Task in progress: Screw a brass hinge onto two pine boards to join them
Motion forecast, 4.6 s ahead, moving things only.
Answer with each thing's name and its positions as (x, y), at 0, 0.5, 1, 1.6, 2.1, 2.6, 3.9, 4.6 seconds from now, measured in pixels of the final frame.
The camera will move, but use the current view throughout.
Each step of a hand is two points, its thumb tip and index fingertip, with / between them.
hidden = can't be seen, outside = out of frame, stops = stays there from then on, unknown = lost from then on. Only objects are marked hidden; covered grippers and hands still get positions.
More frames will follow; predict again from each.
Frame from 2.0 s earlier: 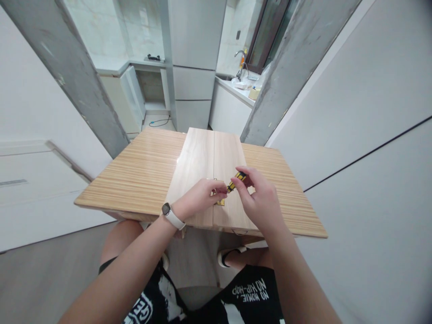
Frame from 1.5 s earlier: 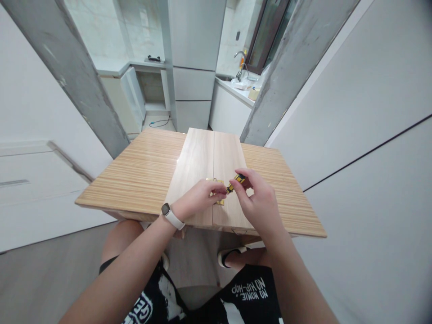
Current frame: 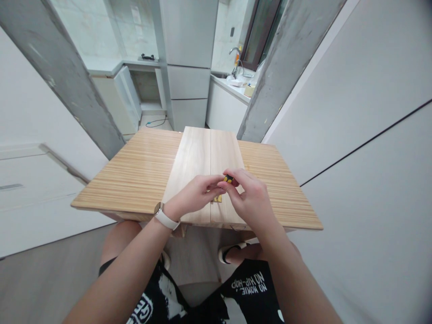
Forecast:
left hand: (226, 190)/(230, 191) (225, 190)/(226, 189) (224, 189)/(220, 191) (226, 191)/(223, 190) (226, 190)/(231, 184) (225, 190)/(228, 178) stops

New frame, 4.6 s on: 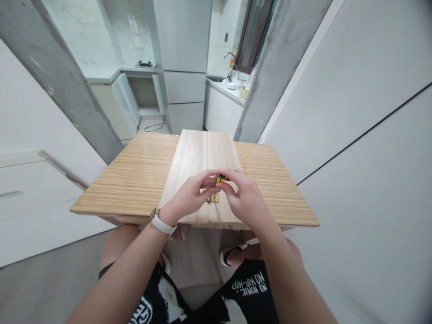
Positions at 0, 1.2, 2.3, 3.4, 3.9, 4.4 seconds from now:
left hand: (219, 189)/(224, 174) (219, 190)/(223, 174) (218, 191)/(223, 174) (218, 193)/(224, 174) (217, 190)/(220, 183) (216, 188)/(219, 168)
right hand: (222, 184)/(212, 175) (220, 183)/(209, 177) (221, 186)/(211, 178) (221, 188)/(203, 188) (213, 183)/(210, 178) (223, 184)/(206, 180)

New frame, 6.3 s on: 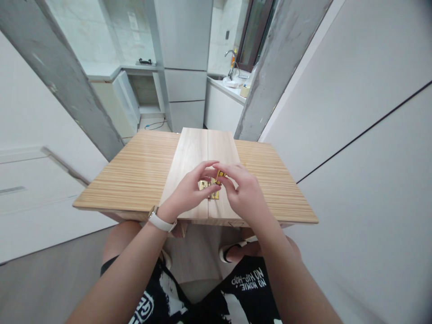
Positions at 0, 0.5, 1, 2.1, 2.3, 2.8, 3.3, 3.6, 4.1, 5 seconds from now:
left hand: (220, 187)/(222, 164) (219, 183)/(219, 165) (219, 185)/(223, 166) (219, 184)/(221, 166) (215, 185)/(220, 175) (219, 184)/(223, 169) (220, 183)/(221, 176) (220, 185)/(221, 167) (220, 184)/(222, 167) (222, 185)/(225, 173)
right hand: (221, 178)/(210, 170) (216, 179)/(215, 166) (222, 179)/(210, 167) (221, 181)/(214, 170) (215, 180)/(212, 170) (224, 179)/(214, 171) (219, 177)/(225, 167) (223, 177)/(216, 165) (218, 179)/(216, 165) (218, 179)/(222, 163)

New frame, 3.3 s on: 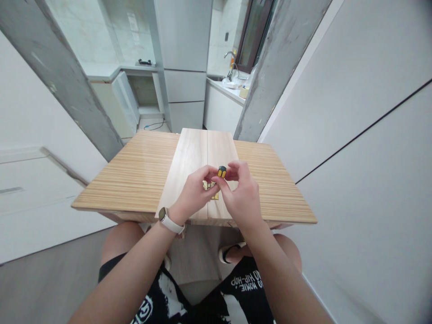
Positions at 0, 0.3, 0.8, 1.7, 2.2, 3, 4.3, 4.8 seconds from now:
yellow and black screwdriver: (221, 175) (219, 174) (222, 175) (223, 176) (218, 176) hidden (226, 163) (255, 163)
small dark metal screw: hidden hidden hidden hidden hidden hidden (217, 167) (228, 172)
left hand: (219, 183)/(220, 176) (219, 185)/(220, 167) (219, 184)/(222, 167) (221, 185)/(224, 173) (217, 192)/(220, 183) (215, 186)/(218, 184) (194, 189)/(193, 187) (195, 191)/(195, 188)
right hand: (218, 177)/(225, 167) (222, 177)/(216, 165) (217, 179)/(215, 165) (218, 179)/(221, 163) (220, 180)/(212, 163) unknown

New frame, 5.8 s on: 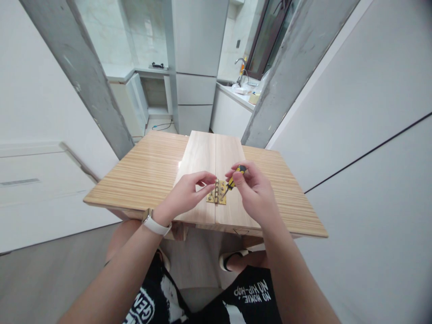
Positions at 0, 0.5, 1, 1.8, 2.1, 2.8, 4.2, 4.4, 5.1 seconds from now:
yellow and black screwdriver: (234, 180) (223, 178) (222, 178) (213, 184) (213, 183) (219, 172) hidden hidden (212, 178)
left hand: (215, 185)/(218, 183) (218, 190)/(219, 190) (218, 191)/(215, 195) (215, 191)/(215, 192) (217, 189)/(218, 182) (213, 190)/(216, 184) (210, 190)/(215, 184) (213, 190)/(215, 180) (216, 185)/(212, 179)
right hand: (234, 171)/(233, 171) (222, 173)/(221, 173) (219, 173)/(218, 171) (214, 155)/(216, 175) (205, 160)/(216, 179) (213, 157)/(212, 170) (213, 152)/(215, 173) (206, 150)/(213, 172) (202, 158)/(209, 173)

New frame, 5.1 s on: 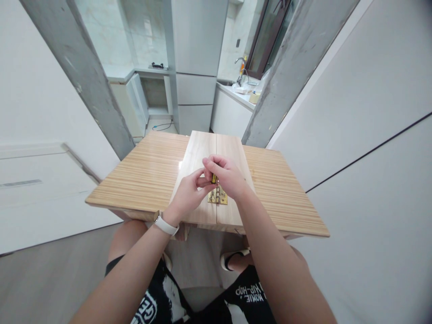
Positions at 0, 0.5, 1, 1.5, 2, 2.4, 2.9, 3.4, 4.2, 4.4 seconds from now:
yellow and black screwdriver: (214, 178) (215, 181) (216, 184) (219, 178) (217, 185) (215, 177) (219, 169) hidden hidden hidden
left hand: (217, 185)/(214, 179) (213, 189)/(214, 186) (218, 188)/(217, 172) (219, 187)/(218, 177) (220, 190)/(219, 186) (218, 185)/(218, 178) (214, 187)/(215, 182) (219, 187)/(221, 182) (218, 190)/(213, 187) (220, 189)/(217, 179)
right hand: (204, 159)/(211, 173) (216, 158)/(213, 175) (213, 153)/(222, 175) (220, 152)/(216, 169) (219, 151)/(222, 177) (208, 151)/(215, 173) (209, 156)/(213, 174) (205, 160)/(224, 179) (219, 154)/(219, 177) (206, 153)/(219, 177)

